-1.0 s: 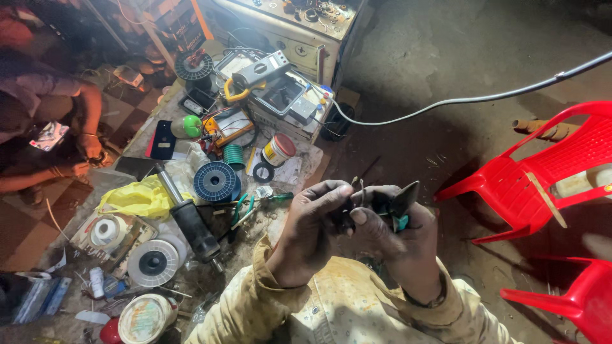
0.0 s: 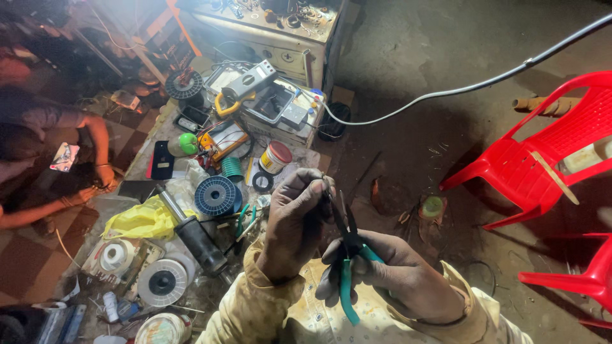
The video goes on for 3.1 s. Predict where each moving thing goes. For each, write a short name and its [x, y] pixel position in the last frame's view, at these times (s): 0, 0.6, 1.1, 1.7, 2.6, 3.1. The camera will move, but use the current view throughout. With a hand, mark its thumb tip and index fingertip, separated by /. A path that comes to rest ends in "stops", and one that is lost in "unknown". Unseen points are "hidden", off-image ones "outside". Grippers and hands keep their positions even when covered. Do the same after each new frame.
teal-handled pliers: [351, 247] [340, 245] [331, 244] [340, 239] [342, 244] [343, 251]
small dark component with wire leads: [327, 199] [310, 187] hidden hidden hidden hidden
left hand: [317, 185]/[322, 181] [286, 166]/[309, 181] [303, 147]/[312, 190] [318, 144]/[327, 192] [320, 149]/[336, 193] [299, 160]/[323, 214]
right hand: [367, 258]/[331, 254] [346, 259]/[326, 261] [333, 256]/[314, 259] [349, 245]/[334, 259] [352, 242]/[340, 272] [338, 262]/[340, 285]

